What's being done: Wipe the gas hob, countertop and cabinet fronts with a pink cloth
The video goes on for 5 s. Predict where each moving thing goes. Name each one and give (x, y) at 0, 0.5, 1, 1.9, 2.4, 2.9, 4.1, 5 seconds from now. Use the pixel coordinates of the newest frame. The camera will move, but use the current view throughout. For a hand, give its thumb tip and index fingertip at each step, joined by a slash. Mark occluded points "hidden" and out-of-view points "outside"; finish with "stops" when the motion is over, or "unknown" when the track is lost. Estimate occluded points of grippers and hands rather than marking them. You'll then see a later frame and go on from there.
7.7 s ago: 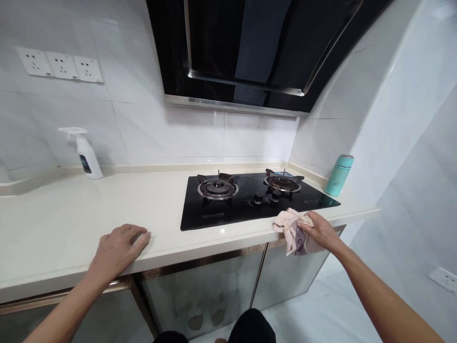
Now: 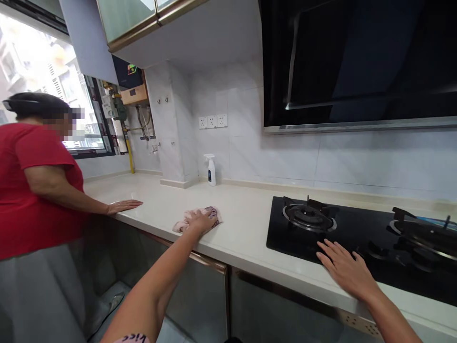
pink cloth: (198, 220) (247, 244) (295, 261) (182, 234) (270, 269) (188, 240) (265, 266) (427, 324)
left hand: (218, 216)/(212, 213) (266, 251)/(260, 243) (315, 272)/(309, 255) (189, 225)/(187, 225) (286, 295)/(281, 271) (195, 252)/(193, 235) (238, 263)/(240, 246) (240, 241)/(239, 236)
right hand: (321, 259)/(317, 246) (324, 257)/(319, 245) (331, 260)/(321, 248) unknown

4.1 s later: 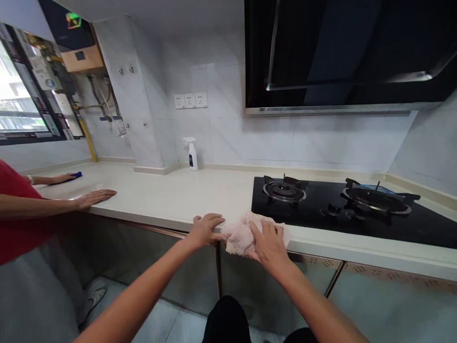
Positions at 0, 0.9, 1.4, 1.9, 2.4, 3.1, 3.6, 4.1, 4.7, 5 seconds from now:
pink cloth: (250, 235) (360, 254) (246, 232) (342, 248) (397, 232) (284, 216) (310, 195) (312, 205) (257, 210) (265, 214)
left hand: (226, 237)/(226, 223) (227, 218)/(225, 214) (225, 217)/(223, 212) (219, 218)/(223, 213) stops
right hand: (248, 251)/(248, 223) (367, 263)/(361, 242) (248, 246)/(251, 223) (356, 258)/(351, 237) (420, 232)/(410, 216) (296, 214)/(290, 205) (307, 196)/(308, 196) (298, 208)/(302, 206) (246, 214)/(248, 211) (264, 219)/(261, 213)

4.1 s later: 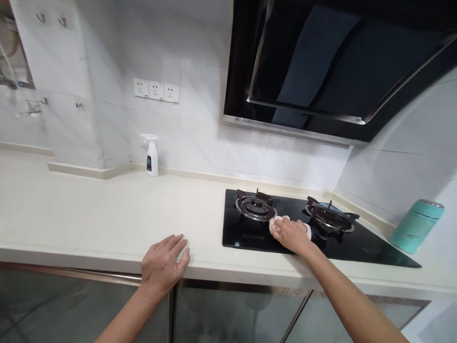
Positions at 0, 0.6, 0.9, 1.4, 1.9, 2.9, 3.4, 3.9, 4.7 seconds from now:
pink cloth: (286, 227) (230, 235) (239, 241) (300, 248) (237, 254) (284, 266) (353, 276) (270, 271) (269, 282)
right hand: (273, 231)/(275, 227) (217, 241)/(219, 237) (238, 248)/(235, 239) (298, 252)/(297, 248) (235, 264)/(238, 254) (283, 290)/(283, 273) (348, 288)/(361, 283) (264, 290)/(269, 276) (316, 244)/(311, 246)

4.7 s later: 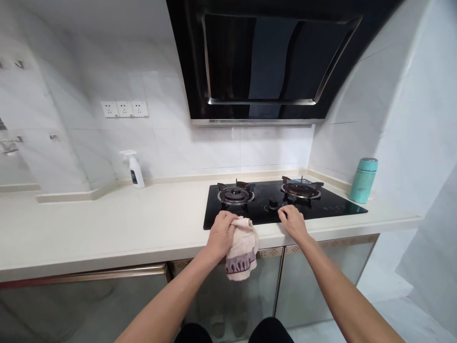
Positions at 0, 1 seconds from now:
pink cloth: (241, 248) (246, 234)
left hand: (231, 225)/(238, 222) (261, 249)/(265, 235)

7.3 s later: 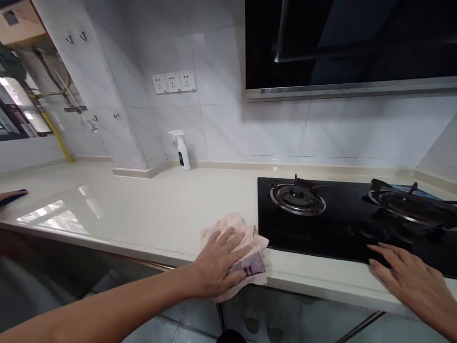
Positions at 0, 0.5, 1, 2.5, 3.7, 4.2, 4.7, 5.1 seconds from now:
pink cloth: (234, 253) (252, 186) (252, 191) (284, 235) (454, 270) (431, 272) (407, 274) (388, 276)
left hand: (245, 270)/(255, 245) (256, 184)/(256, 182) (267, 192)/(268, 188) (249, 243)/(249, 225) (236, 241)/(252, 241) unknown
right hand: (378, 269)/(369, 258) (373, 265)/(364, 250) (371, 262)/(366, 247) (268, 233)/(268, 225) (452, 262)/(446, 259) unknown

